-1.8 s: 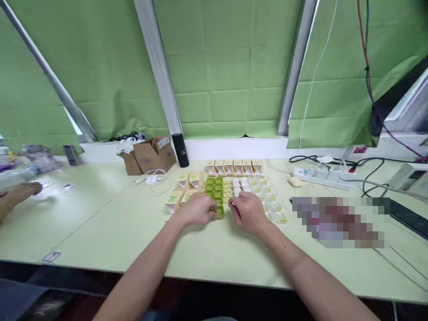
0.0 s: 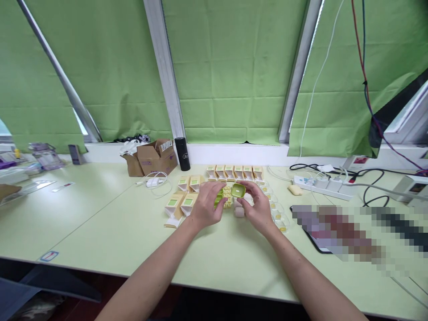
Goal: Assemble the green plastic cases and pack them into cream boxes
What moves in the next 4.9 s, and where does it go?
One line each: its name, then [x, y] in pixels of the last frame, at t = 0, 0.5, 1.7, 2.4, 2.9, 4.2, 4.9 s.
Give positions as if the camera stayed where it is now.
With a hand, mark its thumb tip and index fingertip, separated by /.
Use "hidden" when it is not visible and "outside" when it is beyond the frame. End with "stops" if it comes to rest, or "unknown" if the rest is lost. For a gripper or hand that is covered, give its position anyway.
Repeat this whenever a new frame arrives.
green plastic case: [238, 190] [234, 193] [234, 193] [235, 192] [236, 192] [229, 192] [222, 184]
left hand: [225, 199]/[227, 186] [229, 199]/[230, 187] [228, 197]/[231, 187] [229, 195]/[229, 190] [226, 194]/[229, 192] [228, 200]/[230, 186] [225, 192]/[220, 178]
right hand: [239, 197]/[239, 183] [236, 199]/[239, 186] [240, 193]/[239, 189] [234, 200]/[237, 187] [237, 198]/[238, 188] [238, 193]/[238, 189] [234, 214]/[230, 212]

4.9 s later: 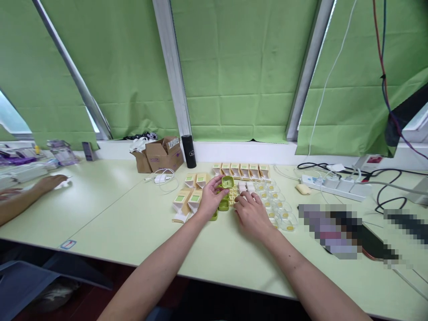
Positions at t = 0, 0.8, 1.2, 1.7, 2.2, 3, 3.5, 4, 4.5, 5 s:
green plastic case: [227, 182] [228, 182] [227, 182] [228, 183] [229, 184] [231, 185] [233, 188] [237, 191] [238, 193] [238, 195]
small yellow plastic ring piece: hidden hidden hidden hidden [248, 186] [248, 187] [248, 188] [243, 190] [243, 192] [241, 196]
left hand: [231, 190]/[225, 176] [229, 189]/[226, 176] [228, 189]/[225, 176] [229, 191]/[225, 176] [230, 192]/[227, 177] [231, 193]/[230, 178] [232, 196]/[232, 180] [236, 199]/[237, 184] [238, 201]/[239, 186] [238, 202]/[241, 188]
right hand: [239, 212]/[235, 210] [235, 213]/[235, 214] [237, 205]/[234, 209] [242, 199]/[238, 200] [249, 187]/[247, 185] [247, 188]/[249, 186] [245, 192]/[247, 187] [246, 193]/[243, 189] [245, 194]/[242, 193] [243, 196]/[240, 195]

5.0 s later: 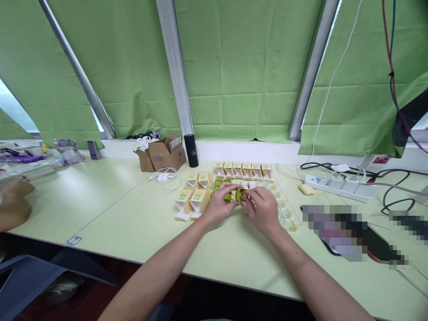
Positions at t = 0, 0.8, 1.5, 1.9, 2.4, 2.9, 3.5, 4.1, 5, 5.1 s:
small yellow plastic ring piece: [244, 195] hidden hidden [240, 191] hidden hidden [239, 188] stops
left hand: [240, 202]/[244, 187] [242, 204]/[244, 188] [241, 203]/[244, 189] [237, 199]/[240, 184] [241, 200]/[239, 181] [234, 189]/[236, 188] [243, 189]/[240, 192] [242, 190]/[238, 193] stops
right hand: [246, 196]/[242, 194] [246, 196]/[243, 197] [244, 196]/[242, 197] [249, 198]/[243, 190] [247, 199]/[241, 184] [250, 197]/[247, 183] stops

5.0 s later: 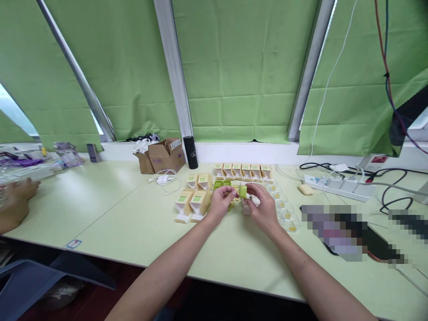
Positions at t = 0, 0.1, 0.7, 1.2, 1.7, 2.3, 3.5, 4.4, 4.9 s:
left hand: [240, 191]/[236, 193] [240, 190]/[236, 193] [235, 187]/[233, 186] [241, 199]/[241, 184] [239, 199]/[241, 185] [239, 199]/[242, 185] [240, 198]/[241, 183] [236, 191]/[236, 188] [242, 199]/[237, 178]
right hand: [247, 199]/[245, 186] [248, 198]/[245, 186] [248, 197]/[247, 184] [247, 198]/[243, 185] [247, 200]/[239, 194] [247, 199]/[238, 193] [247, 199]/[238, 193] [244, 199]/[245, 184] [246, 196]/[244, 183]

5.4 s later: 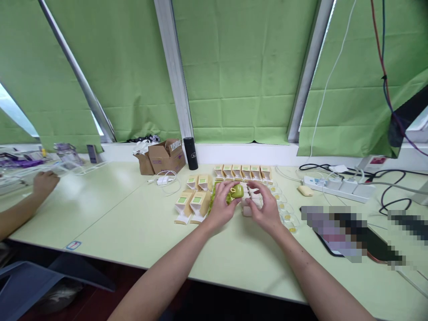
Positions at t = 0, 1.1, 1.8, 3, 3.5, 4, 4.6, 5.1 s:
green plastic case: [237, 191] [229, 186] [231, 187] [233, 190] [236, 193] [239, 194] [241, 194] [242, 191]
white plastic insert: [247, 211] [245, 210] [250, 190] [246, 191] [245, 193] [245, 194] [246, 194] [247, 192]
left hand: [239, 198]/[240, 184] [235, 195]/[227, 181] [235, 196]/[229, 181] [236, 199]/[234, 184] [239, 202]/[240, 186] [242, 204]/[243, 189] [242, 203]/[243, 187] [242, 201]/[243, 184]
right hand: [248, 199]/[248, 183] [247, 211]/[246, 207] [254, 188]/[252, 188] [247, 193]/[246, 186] [244, 193]/[243, 192] [245, 194]/[243, 194] [245, 193]/[242, 188] [247, 190]/[248, 189]

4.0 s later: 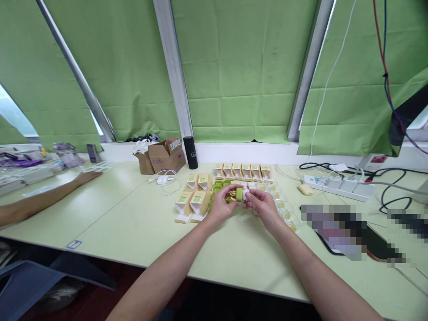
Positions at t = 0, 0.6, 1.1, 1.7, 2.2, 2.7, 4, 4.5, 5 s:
small yellow plastic ring piece: [234, 193] [235, 194] hidden hidden hidden hidden hidden [236, 186] [243, 194]
left hand: [242, 203]/[243, 188] [242, 202]/[243, 187] [242, 200]/[243, 183] [239, 193]/[237, 180] [241, 194]/[241, 187] [243, 195]/[240, 187] [246, 196]/[241, 188] [239, 191]/[237, 183] [240, 198]/[245, 185]
right hand: [245, 193]/[243, 193] [245, 192]/[242, 187] [247, 189]/[247, 188] [240, 195]/[244, 193] [242, 200]/[238, 189] [243, 199]/[238, 190] [243, 201]/[239, 189] [244, 195]/[247, 184] [249, 187]/[247, 190]

